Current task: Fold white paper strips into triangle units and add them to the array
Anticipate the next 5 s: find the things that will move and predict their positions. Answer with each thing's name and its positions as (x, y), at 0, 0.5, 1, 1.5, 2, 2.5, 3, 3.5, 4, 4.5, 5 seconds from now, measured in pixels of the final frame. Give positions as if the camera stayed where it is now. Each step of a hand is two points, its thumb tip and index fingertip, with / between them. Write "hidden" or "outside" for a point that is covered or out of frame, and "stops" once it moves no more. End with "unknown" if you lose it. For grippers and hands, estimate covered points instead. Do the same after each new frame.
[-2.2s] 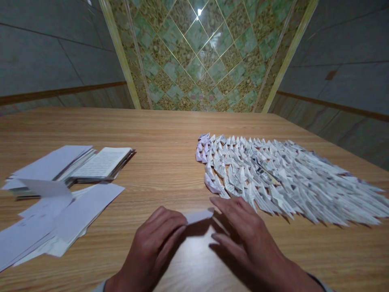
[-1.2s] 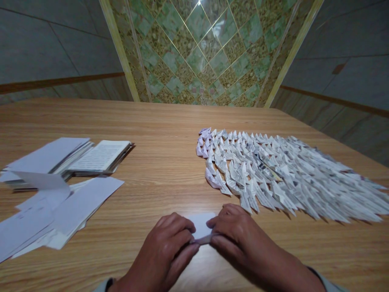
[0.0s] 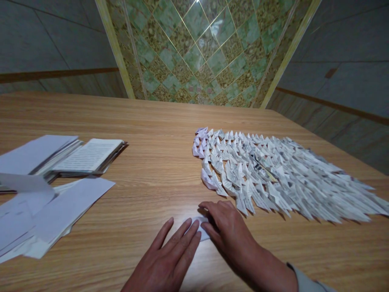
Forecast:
small white folded paper: (202, 228) (194, 223) (187, 219) (185, 219) (190, 223) (194, 239) (196, 234) (194, 230) stops
left hand: (186, 280)/(201, 237) (184, 284)/(199, 234) (170, 278)/(185, 236) (167, 263)/(173, 231) (177, 234)/(185, 234) (184, 246)/(190, 251) (188, 248)/(191, 254) (191, 240)/(182, 244) (189, 239)/(181, 238) (186, 233)/(180, 239) (187, 236)/(180, 238)
right hand: (206, 224)/(199, 212) (198, 233)/(196, 233) (201, 243)/(198, 239) (199, 239)/(198, 241) (202, 234)/(196, 236) (198, 237)/(198, 245) (205, 231)/(204, 243) (201, 251)/(203, 258) (199, 247)/(202, 247) (200, 242)/(201, 246) (199, 246)/(199, 243)

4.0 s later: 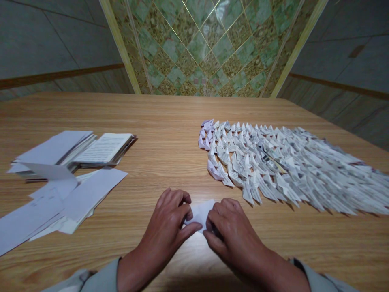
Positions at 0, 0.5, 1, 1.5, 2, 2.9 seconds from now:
left hand: (197, 224)/(189, 223) (194, 219)/(188, 224) (195, 221)/(188, 223) (202, 226)/(195, 229) (197, 228)/(196, 230) (201, 226)/(201, 227)
right hand: (206, 231)/(209, 232) (207, 228)/(208, 231) (207, 231)/(206, 228) (204, 230)/(204, 227) (200, 238)/(206, 230) (202, 226)/(206, 231)

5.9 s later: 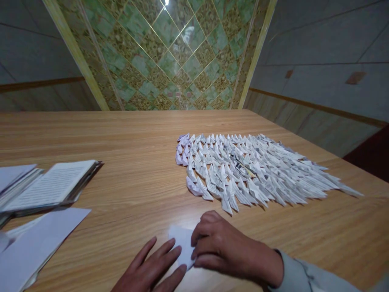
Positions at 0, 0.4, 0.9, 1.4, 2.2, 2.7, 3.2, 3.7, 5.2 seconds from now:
small white folded paper: (184, 245) (182, 249) (185, 254) (186, 254) (186, 254) (186, 252) (189, 251) (189, 250) (190, 256)
right hand: (191, 269)/(194, 263) (191, 257)/(196, 257) (195, 252)/(199, 257) (196, 250)/(197, 253) (195, 249)/(195, 250) (194, 237)/(198, 236) (203, 281)/(192, 263) (209, 265)/(203, 255) (196, 245)/(200, 248)

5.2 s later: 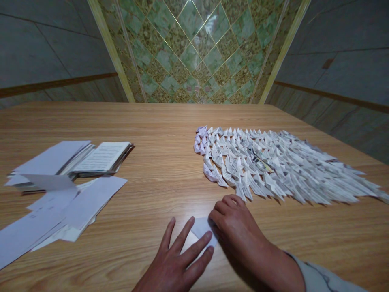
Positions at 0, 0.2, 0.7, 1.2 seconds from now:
left hand: (187, 258)/(209, 252) (186, 258)/(210, 253) (187, 259)/(211, 252) (204, 291)/(212, 250)

